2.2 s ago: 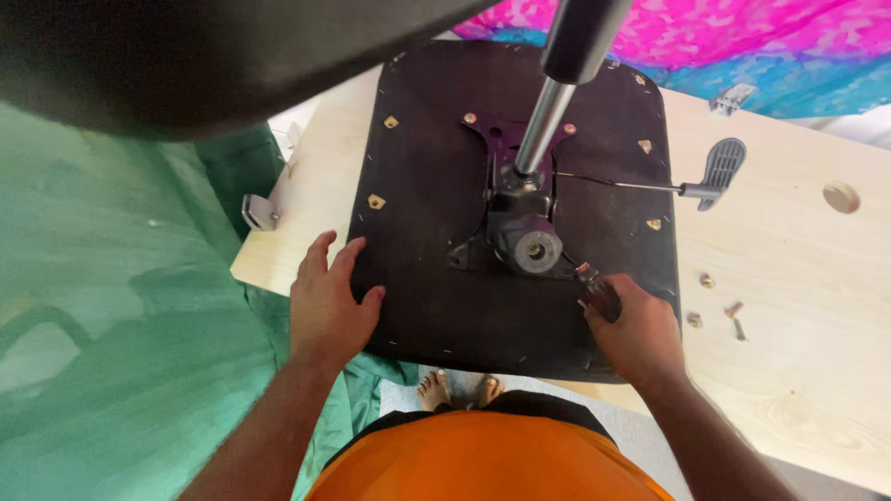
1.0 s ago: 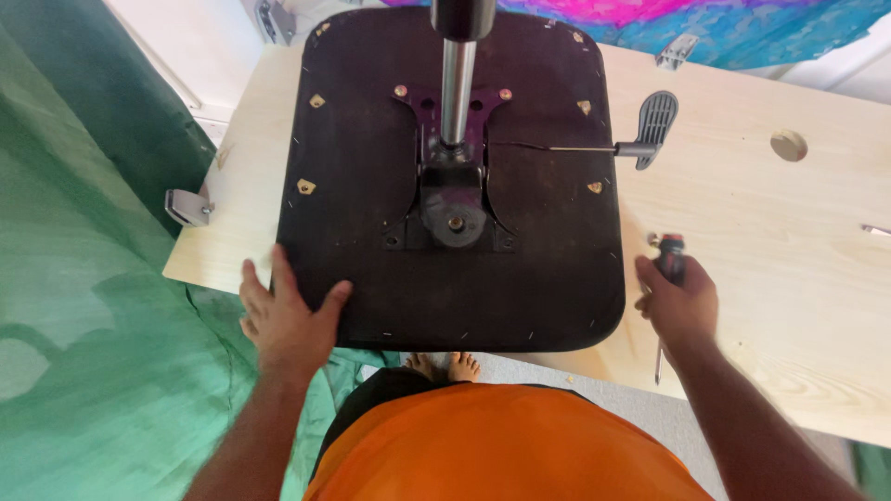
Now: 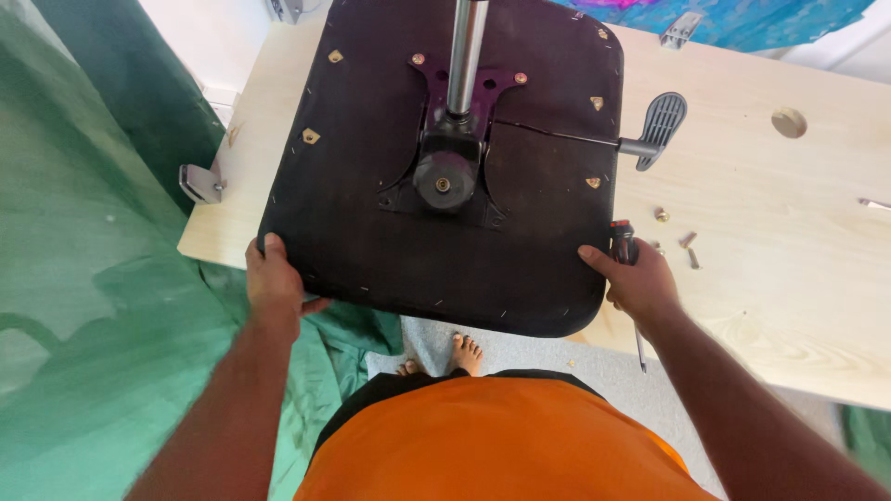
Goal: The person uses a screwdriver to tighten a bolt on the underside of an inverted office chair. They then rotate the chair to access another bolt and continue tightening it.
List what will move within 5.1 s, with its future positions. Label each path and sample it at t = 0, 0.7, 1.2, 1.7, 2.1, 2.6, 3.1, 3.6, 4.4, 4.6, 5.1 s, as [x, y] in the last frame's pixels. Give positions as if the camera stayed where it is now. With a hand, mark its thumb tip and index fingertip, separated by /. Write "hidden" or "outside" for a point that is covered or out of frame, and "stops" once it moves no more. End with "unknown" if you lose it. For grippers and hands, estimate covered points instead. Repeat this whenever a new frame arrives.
black office chair: [455, 135] [448, 127] [450, 126] [458, 139] [481, 125] [440, 117] [440, 104] [426, 104] [426, 154] [431, 130] [411, 111]
red and black screwdriver: [626, 264] [616, 286] [575, 311] [589, 291] [584, 308] [677, 204] [648, 164] [645, 196] [582, 245] [591, 212] [596, 197]
left hand: [274, 238]/[262, 237] [333, 267]/[254, 245] [311, 217]/[240, 181] [420, 278]/[337, 277] [392, 245]/[335, 217] [396, 285]/[302, 280] [349, 269]/[302, 236] [303, 257]/[249, 286] [331, 224]/[273, 243] [306, 232]/[304, 244] [311, 232]/[343, 237]
right hand: [583, 252]/[609, 270] [578, 266]/[597, 284] [533, 296]/[552, 310] [547, 270]/[567, 292] [548, 307]/[555, 299] [656, 189]/[661, 164] [610, 175]/[649, 138] [602, 185]/[623, 208] [556, 266]/[579, 267] [562, 223]/[579, 247] [556, 200]/[584, 219]

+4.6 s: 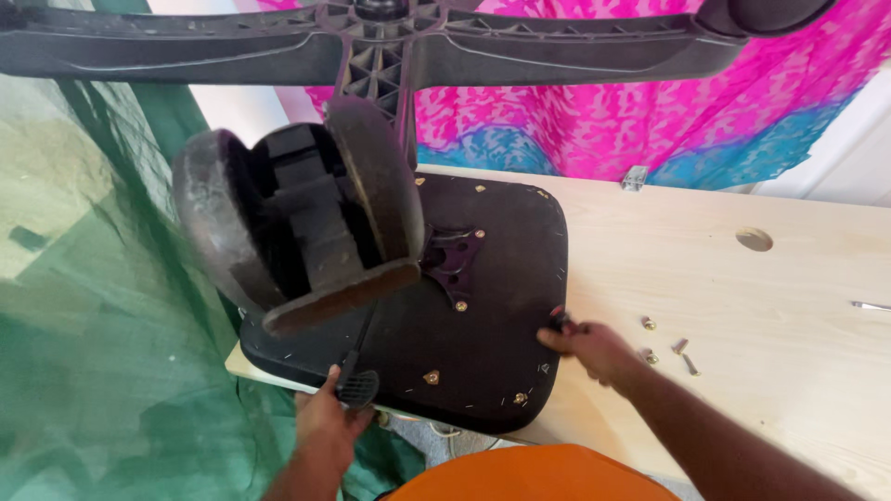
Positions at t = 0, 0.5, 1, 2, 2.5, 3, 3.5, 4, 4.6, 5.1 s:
black office chair: [425, 276] [409, 265] [425, 264] [434, 276] [441, 262] [419, 266] [416, 261] [426, 279] stops
red and black screwdriver: [568, 327] [572, 314] [565, 353] [601, 340] [600, 339] [670, 259] [652, 263] [581, 274] [442, 285] [441, 277]
left hand: [331, 363]/[330, 376] [334, 362]/[361, 366] [311, 343]/[335, 352] [383, 391]/[315, 353] [379, 371]/[322, 335] [335, 186]/[314, 148] [298, 158]/[294, 154] [380, 273]/[364, 236] [426, 273]/[424, 230] [435, 278]/[443, 246]
right hand: [543, 338]/[567, 359] [538, 320]/[567, 334] [532, 361]/[554, 384] [555, 339]/[588, 364] [556, 342]/[586, 371] [642, 238]/[642, 199] [708, 192]/[679, 182] [588, 243]/[574, 239] [437, 304]/[434, 267] [438, 298]/[440, 268]

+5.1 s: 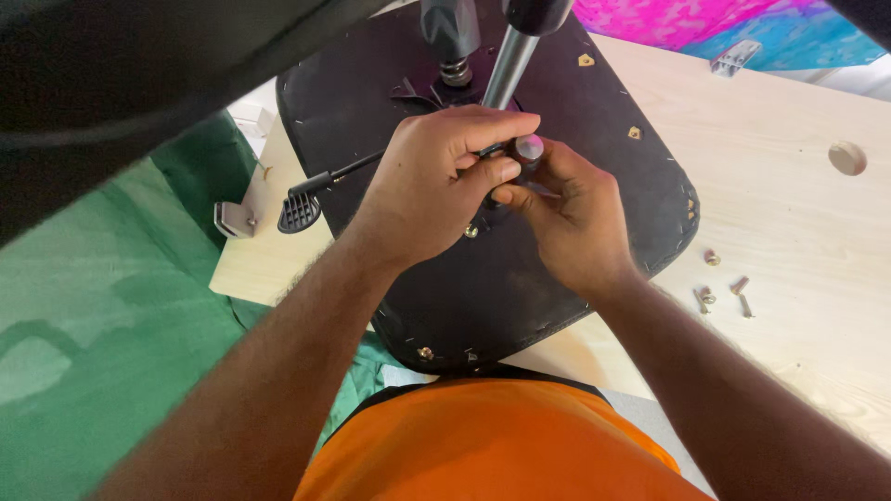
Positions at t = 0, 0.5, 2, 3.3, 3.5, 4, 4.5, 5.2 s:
red and black screwdriver: [515, 164] [511, 162] [500, 168] [497, 169] [497, 168] [491, 162] [491, 158] [486, 164]
left hand: [513, 166]/[534, 119] [511, 157]/[538, 116] [506, 155]/[528, 123] [504, 166]/[528, 125] [497, 167]/[520, 131] [504, 166]/[505, 129] [511, 167]/[503, 105] [497, 162]/[505, 122]
right hand: [502, 191]/[509, 150] [502, 194]/[492, 157] [495, 196]/[491, 156] [499, 191]/[483, 157] [498, 196]/[482, 152] [485, 203]/[495, 141] [489, 189]/[493, 155] [488, 198]/[486, 135]

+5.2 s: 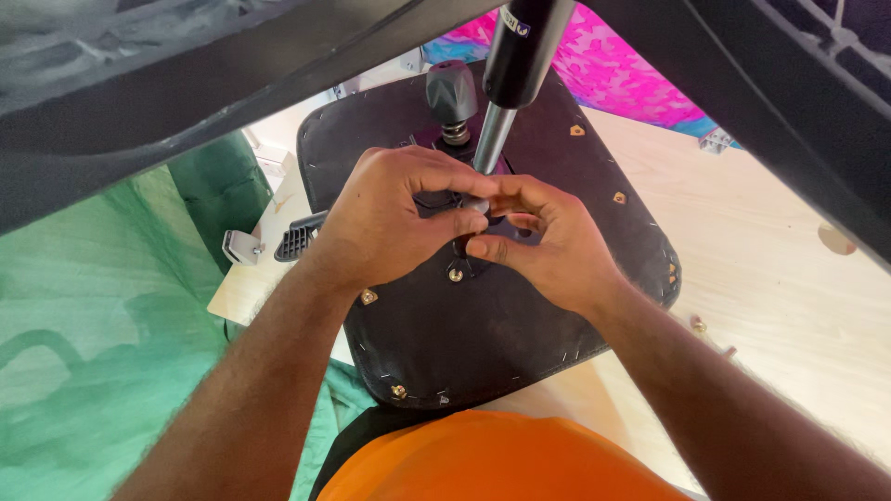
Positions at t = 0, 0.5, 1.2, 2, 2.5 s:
left hand: [480, 219]/[488, 186] [488, 226]/[483, 193] [475, 213]/[491, 182] [492, 227]/[480, 191] [477, 220]/[490, 163]
right hand: [473, 250]/[476, 194] [463, 250]/[477, 212] [479, 241]/[469, 215] [460, 250]/[475, 212] [468, 243]/[465, 208]

